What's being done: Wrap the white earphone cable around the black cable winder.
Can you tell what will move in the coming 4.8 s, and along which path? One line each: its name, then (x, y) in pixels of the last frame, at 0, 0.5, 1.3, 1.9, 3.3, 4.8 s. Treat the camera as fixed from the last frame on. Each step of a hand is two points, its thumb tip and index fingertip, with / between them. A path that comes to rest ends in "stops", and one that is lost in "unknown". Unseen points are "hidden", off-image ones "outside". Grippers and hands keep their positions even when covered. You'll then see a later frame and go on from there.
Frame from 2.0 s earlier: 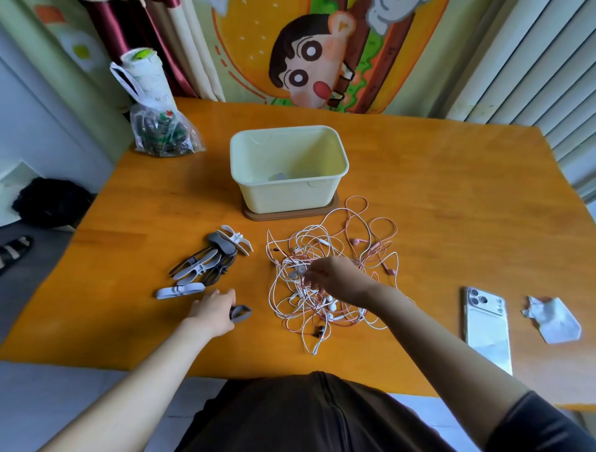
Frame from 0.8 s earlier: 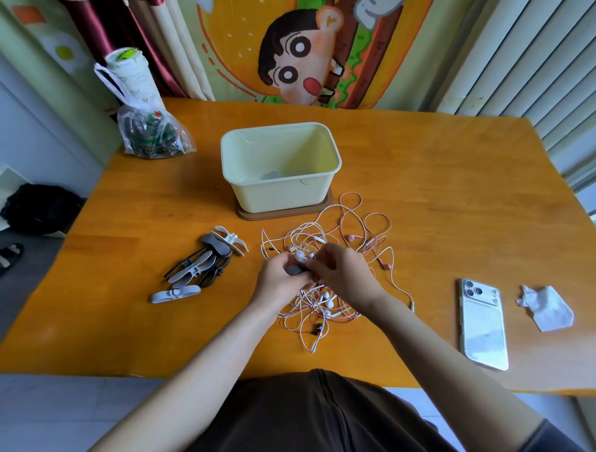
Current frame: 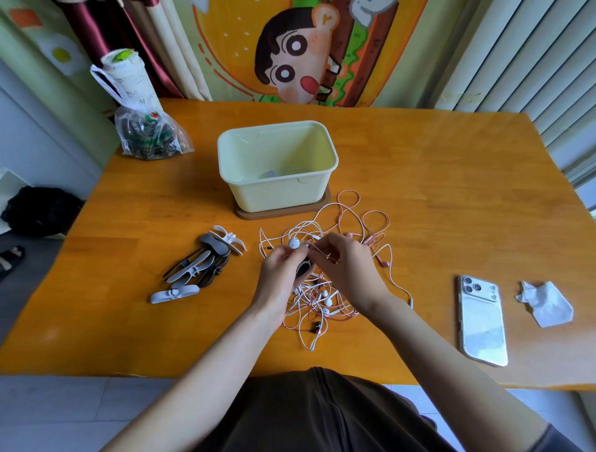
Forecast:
black cable winder: (304, 266) (305, 258) (304, 246) (304, 242) (326, 277) (305, 256)
left hand: (304, 248)/(308, 251) (301, 248)/(307, 247) (294, 233)/(303, 236) (293, 226)/(306, 228) (333, 272)/(330, 270) (305, 232)/(311, 242)
right hand: (310, 249)/(311, 250) (306, 255)/(312, 258) (303, 246)/(310, 249) (306, 239)/(313, 242) (326, 235)/(321, 243) (308, 245)/(311, 254)

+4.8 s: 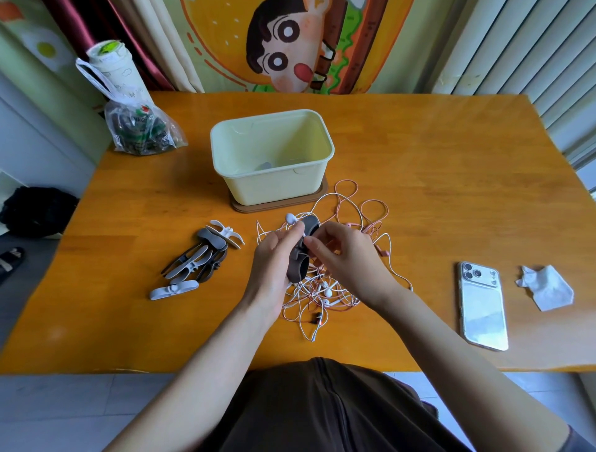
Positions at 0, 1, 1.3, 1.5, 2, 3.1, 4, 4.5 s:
black cable winder: (302, 248) (304, 250) (305, 245) (306, 245) (299, 239) (295, 224) (291, 236) (294, 239)
left hand: (301, 223)/(308, 234) (297, 242)/(303, 222) (303, 229)/(307, 215) (298, 237)/(306, 216) (288, 225)/(293, 212) (289, 217)/(291, 208) (289, 227)/(289, 223) (290, 231)/(293, 227)
right hand: (305, 237)/(308, 245) (308, 239)/(314, 246) (311, 235)/(315, 245) (314, 236)/(317, 246) (308, 231)/(310, 243) (299, 221)/(300, 228) (313, 248)/(310, 227) (305, 233)/(305, 231)

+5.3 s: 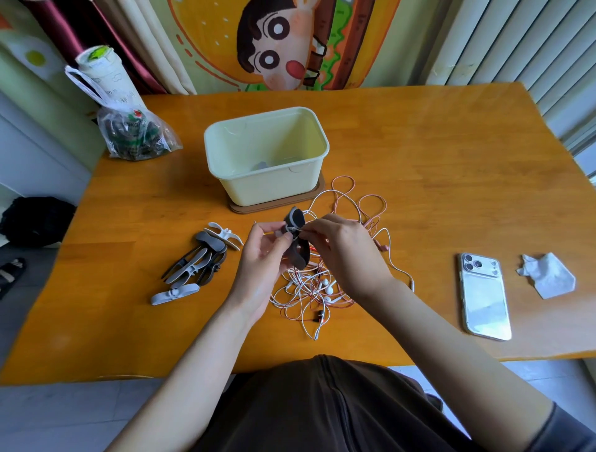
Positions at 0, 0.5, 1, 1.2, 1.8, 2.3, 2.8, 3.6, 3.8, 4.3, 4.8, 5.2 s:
black cable winder: (296, 237) (297, 236) (301, 247) (310, 246) (319, 229) (321, 226) (294, 215) (284, 230) (305, 244) (325, 243) (309, 224) (299, 220)
white earphone cable: (304, 270) (303, 270) (310, 268) (318, 261) (321, 255) (323, 254) (301, 253) (294, 262) (314, 265) (325, 258) (312, 256) (306, 255)
left hand: (289, 235)/(288, 225) (300, 236)/(305, 223) (300, 250)/(307, 241) (308, 247)/(313, 243) (312, 227)/(312, 212) (315, 221)/(315, 213) (285, 215)/(283, 208) (277, 224)/(277, 217) (302, 243)/(306, 235) (318, 244)/(320, 235) (301, 230)/(299, 221) (291, 220)/(291, 213)
right hand: (305, 233)/(300, 229) (305, 234)/(298, 228) (313, 233)/(309, 231) (316, 217)/(313, 213) (325, 193)/(326, 196) (331, 191)/(329, 191) (308, 229)/(301, 225) (300, 249)/(296, 250) (316, 231)/(311, 233) (330, 206)/(335, 212) (321, 216)/(322, 216) (311, 224)/(310, 219)

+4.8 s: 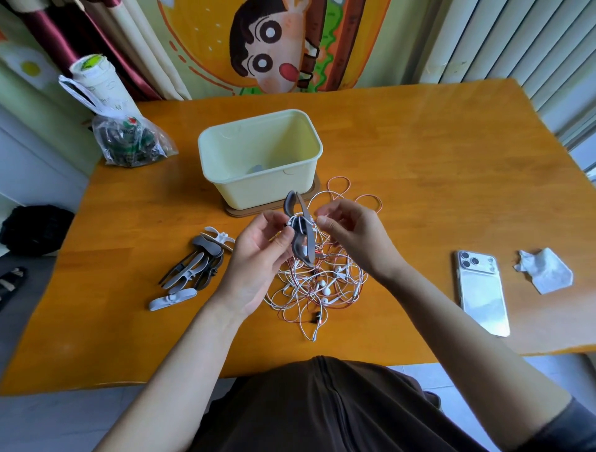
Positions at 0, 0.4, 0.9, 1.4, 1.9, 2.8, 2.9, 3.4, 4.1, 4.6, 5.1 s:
black cable winder: (301, 226) (292, 222) (309, 244) (311, 268) (289, 255) (304, 265) (302, 267) (293, 255) (286, 237) (278, 224) (268, 218)
white earphone cable: (305, 258) (299, 257) (313, 262) (316, 265) (305, 261) (312, 267) (311, 267) (300, 266) (291, 259) (285, 254) (280, 252)
left hand: (293, 233)/(292, 224) (284, 223)/(283, 215) (303, 243)/(305, 237) (307, 265)/(309, 259) (286, 248)/(289, 246) (300, 259)/(302, 255) (300, 262)/(302, 258) (290, 250)/(293, 247) (278, 235)/(280, 230) (269, 225)/(270, 218) (259, 220)/(259, 211)
right hand: (314, 218)/(315, 218) (304, 226)/(303, 221) (321, 209)/(308, 203) (321, 233)/(319, 237) (331, 224)/(324, 222) (323, 225)/(319, 233) (326, 220)/(321, 231) (309, 239)/(305, 250) (296, 249)/(296, 262) (292, 243)/(287, 251) (290, 245)/(285, 258)

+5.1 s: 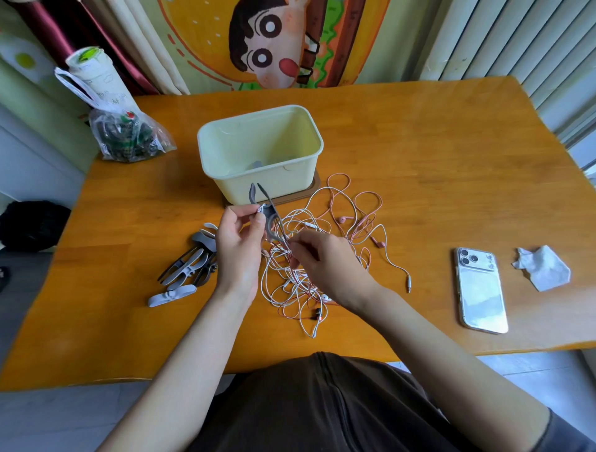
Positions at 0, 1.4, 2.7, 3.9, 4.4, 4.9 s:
black cable winder: (269, 214) (305, 239) (286, 209) (300, 242) (308, 257) (311, 259)
white earphone cable: (281, 248) (311, 250) (290, 239) (305, 258) (311, 261) (314, 263)
left hand: (260, 216)/(260, 207) (297, 236)/(295, 231) (279, 214)/(278, 204) (294, 241)/(297, 237) (303, 255)/(306, 249) (309, 260)/(317, 234)
right hand: (291, 242)/(286, 254) (312, 197)/(312, 207) (296, 239)/(285, 258) (310, 230)/(310, 248) (314, 225)/(323, 226) (320, 226)/(325, 239)

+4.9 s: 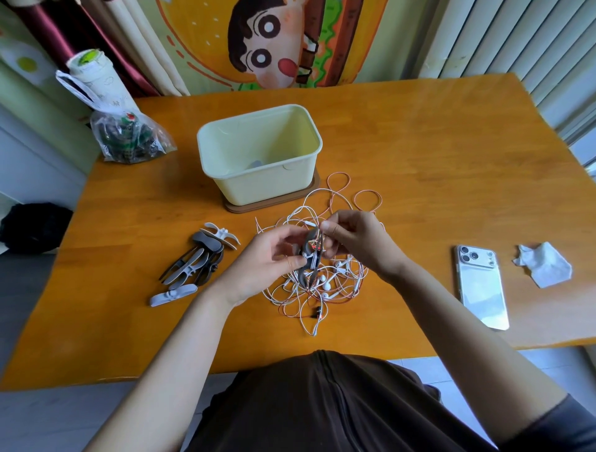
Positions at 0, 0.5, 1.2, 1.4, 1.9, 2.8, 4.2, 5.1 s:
black cable winder: (310, 256) (295, 218) (279, 219) (285, 218) (297, 257) (294, 218) (320, 248) (268, 225)
white earphone cable: (313, 261) (298, 242) (289, 243) (293, 242) (307, 259) (298, 235) (323, 252) (279, 240)
left hand: (308, 257)/(316, 231) (291, 223)/(296, 201) (273, 221)/(276, 207) (282, 223)/(283, 205) (291, 252)/(303, 230) (289, 223)/(294, 199) (318, 252)/(323, 220) (263, 227)/(261, 214)
right hand: (318, 224)/(324, 237) (312, 226)/(306, 254) (308, 239)/(307, 267) (309, 239)/(319, 266) (318, 233)/(314, 236) (314, 231)/(309, 241) (321, 208)/(324, 228) (299, 248)/(292, 252)

